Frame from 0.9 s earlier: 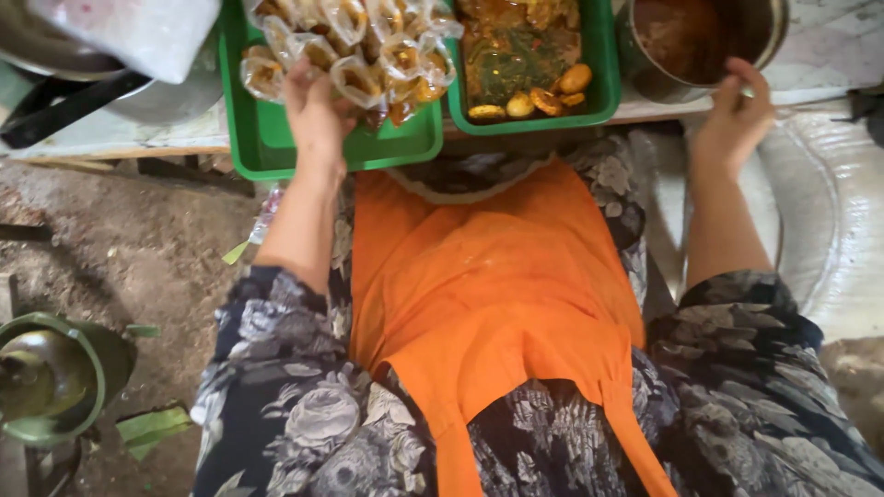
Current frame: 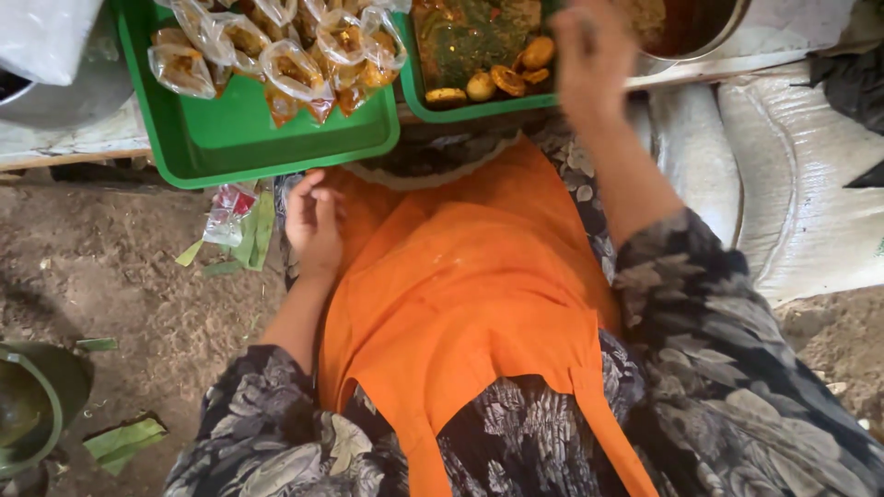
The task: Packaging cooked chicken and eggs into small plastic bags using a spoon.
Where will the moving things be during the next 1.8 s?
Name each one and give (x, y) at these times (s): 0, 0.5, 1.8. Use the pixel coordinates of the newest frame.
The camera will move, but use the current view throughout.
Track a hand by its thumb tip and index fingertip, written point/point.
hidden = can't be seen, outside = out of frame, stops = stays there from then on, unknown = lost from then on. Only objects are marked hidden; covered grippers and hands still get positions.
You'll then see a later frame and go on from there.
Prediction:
metal spoon: (586, 34) (563, 40) (494, 11)
right hand: (564, 17)/(567, 12) (541, 26)/(543, 20) (489, 7)/outside

